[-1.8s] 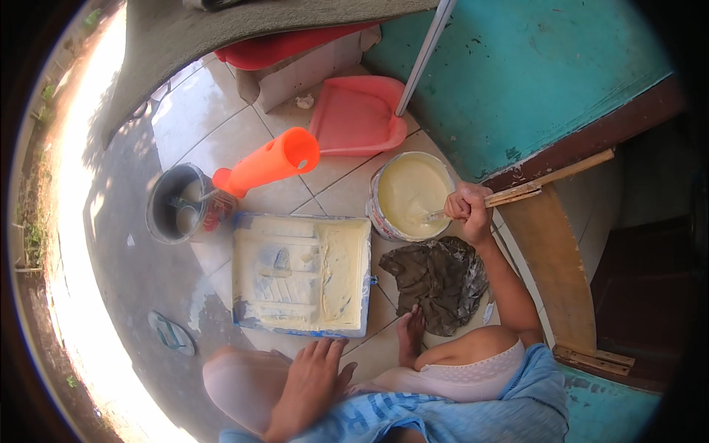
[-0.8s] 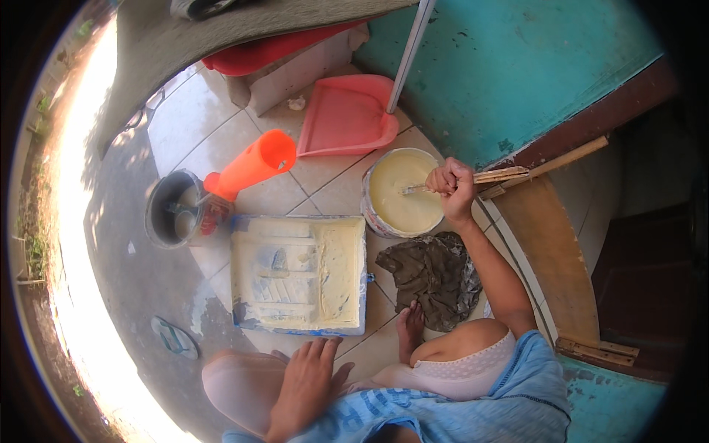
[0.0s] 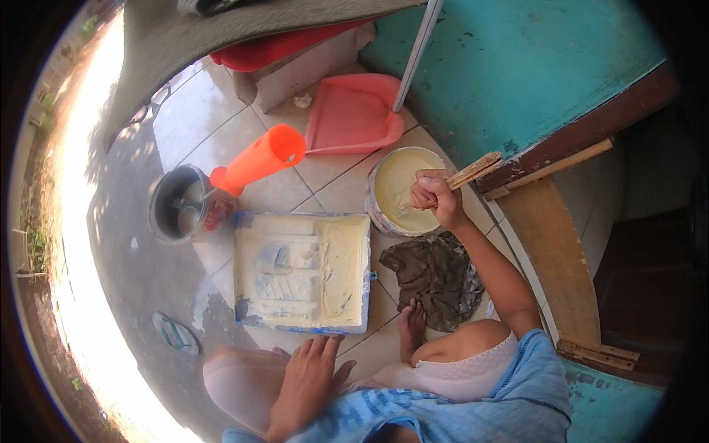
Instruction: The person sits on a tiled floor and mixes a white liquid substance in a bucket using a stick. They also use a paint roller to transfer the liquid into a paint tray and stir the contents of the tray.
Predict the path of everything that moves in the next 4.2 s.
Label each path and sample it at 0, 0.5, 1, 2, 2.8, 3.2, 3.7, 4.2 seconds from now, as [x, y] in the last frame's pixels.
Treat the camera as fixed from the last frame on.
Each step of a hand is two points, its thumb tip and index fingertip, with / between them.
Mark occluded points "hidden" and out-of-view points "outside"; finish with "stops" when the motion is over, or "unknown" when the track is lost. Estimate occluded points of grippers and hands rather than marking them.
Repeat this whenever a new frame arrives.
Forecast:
wooden stirring stick: [454, 182] [487, 164] [477, 189] [452, 184] [437, 171] [485, 187] [491, 186] [491, 179]
right hand: [424, 177]/[437, 195] [466, 148]/[471, 171] [449, 176]/[458, 200] [422, 173]/[433, 195] [409, 161]/[420, 181] [458, 169]/[462, 193] [470, 163]/[469, 187] [474, 161]/[474, 185]

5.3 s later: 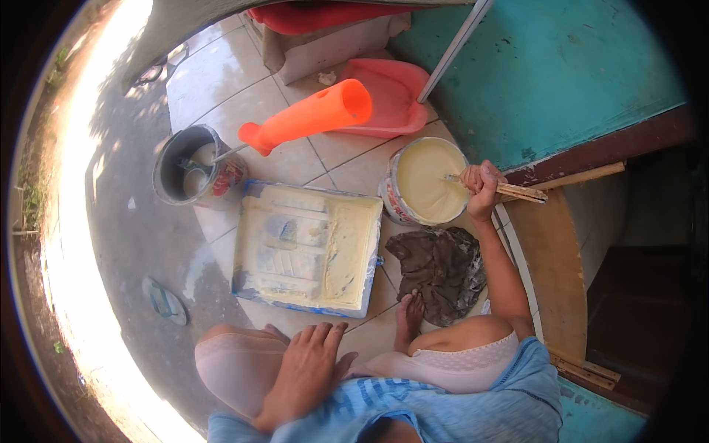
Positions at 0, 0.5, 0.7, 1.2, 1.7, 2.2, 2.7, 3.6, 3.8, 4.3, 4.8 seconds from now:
wooden stirring stick: [498, 188] [498, 185] [493, 188] [501, 178] [502, 177] [498, 175] [500, 174] [460, 104] [488, 120] [498, 182] [490, 148]
right hand: [482, 167]/[480, 187] [483, 164]/[480, 185] [478, 167]/[475, 190] [489, 158]/[483, 178] [493, 157]/[485, 177] [485, 156]/[478, 176] [486, 154]/[482, 174] [433, 96]/[443, 120] [464, 107]/[470, 130] [475, 166]/[480, 190] [469, 132]/[472, 151]

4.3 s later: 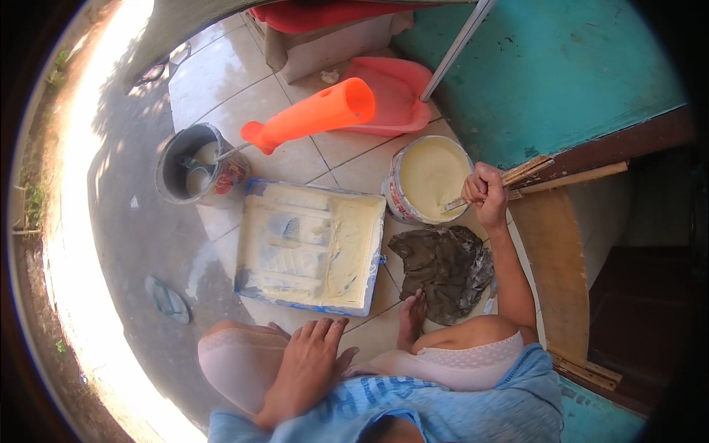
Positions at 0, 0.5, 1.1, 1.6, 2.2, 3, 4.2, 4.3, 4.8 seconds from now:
wooden stirring stick: [504, 181] [495, 146] [500, 161] [516, 175] [507, 168] [484, 184] stops
paintbrush with dark blue handle: [195, 164] [195, 164] [195, 164] [195, 164] [195, 164] [195, 164] [235, 166] [242, 159] [272, 130]
left hand: [354, 353]/[345, 322] [347, 350]/[336, 320] [347, 352]/[337, 320] [352, 350]/[343, 319] [351, 343]/[342, 324] [312, 401]/[300, 381] [279, 423]/[263, 397] [277, 422]/[266, 396] [265, 412]/[260, 386]
right hand: [481, 165]/[485, 188] [474, 130]/[477, 150] [482, 142]/[481, 161] [494, 160]/[498, 181] [495, 153]/[493, 171] [254, 211]/[261, 204] [230, 155]/[232, 150] [238, 160]/[242, 157] [246, 172]/[250, 170]

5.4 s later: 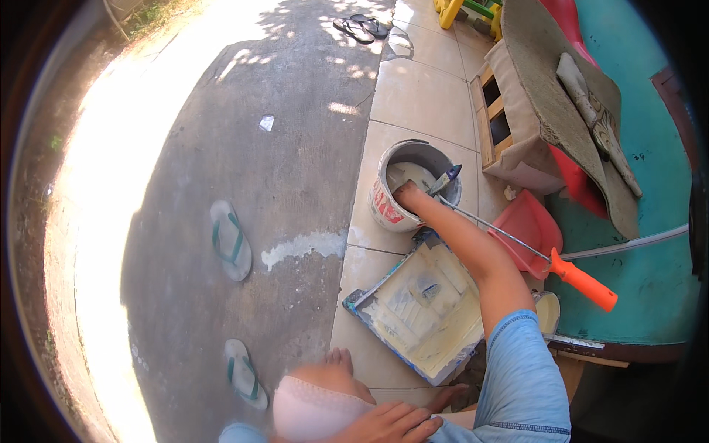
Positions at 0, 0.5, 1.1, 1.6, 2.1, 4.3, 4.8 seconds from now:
paintbrush with dark blue handle: [441, 183] [435, 185] [434, 195] [437, 185] [421, 182] [445, 197] [438, 190]

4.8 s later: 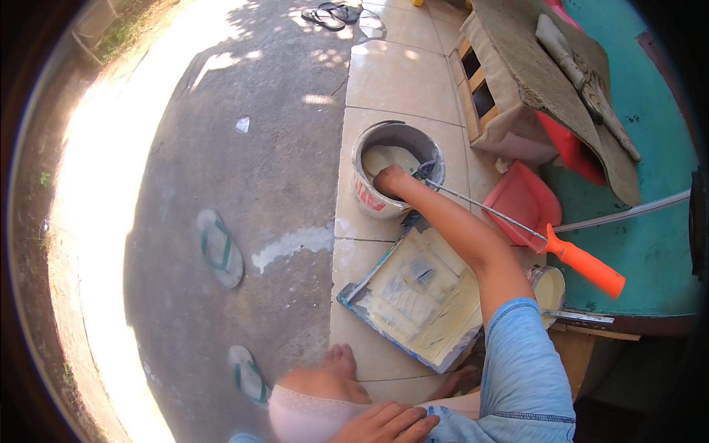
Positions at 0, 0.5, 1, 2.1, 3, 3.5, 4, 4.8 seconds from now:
paintbrush with dark blue handle: [421, 172] [437, 172] [460, 258] [419, 247] stops
paint roller with orange handle: [553, 244] [553, 244] [553, 244] [552, 237] [485, 264] [547, 292] [564, 253] [574, 259]
left hand: [417, 441]/[429, 421] outside/[439, 434] outside/[446, 437] outside/[434, 427] outside/[433, 433] outside/[432, 427] [416, 439]/[432, 411] [415, 437]/[428, 416]
right hand: [383, 190]/[382, 186] [408, 167]/[397, 151] [445, 256]/[432, 247] [399, 168]/[398, 165] [401, 158]/[410, 149] [378, 155]/[386, 152] [365, 164]/[373, 169] [380, 156]/[388, 152]

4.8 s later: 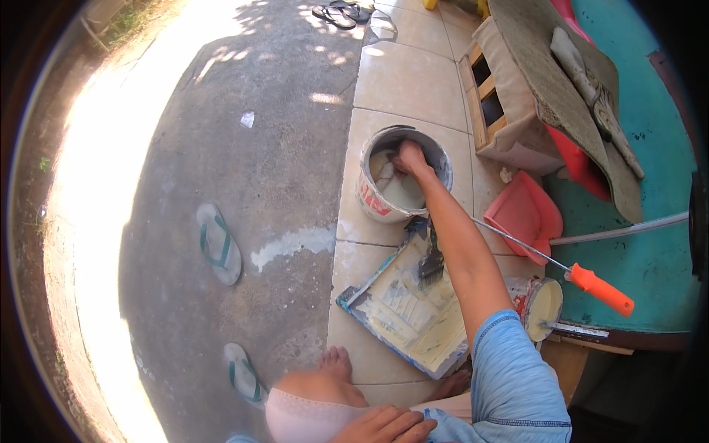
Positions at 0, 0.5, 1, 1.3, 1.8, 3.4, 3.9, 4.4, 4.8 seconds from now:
paint roller with orange handle: [575, 274] [566, 263] [568, 269] [561, 275] [573, 250] [577, 258] [576, 259] [572, 246] [576, 238]
right hand: [387, 159]/[395, 155] [376, 159]/[372, 159] [379, 165]/[371, 162] [377, 161]/[373, 157] [380, 163]/[375, 158] [380, 165]/[385, 163] [382, 164]/[383, 167] [381, 170]/[387, 169] [377, 183]/[375, 170]

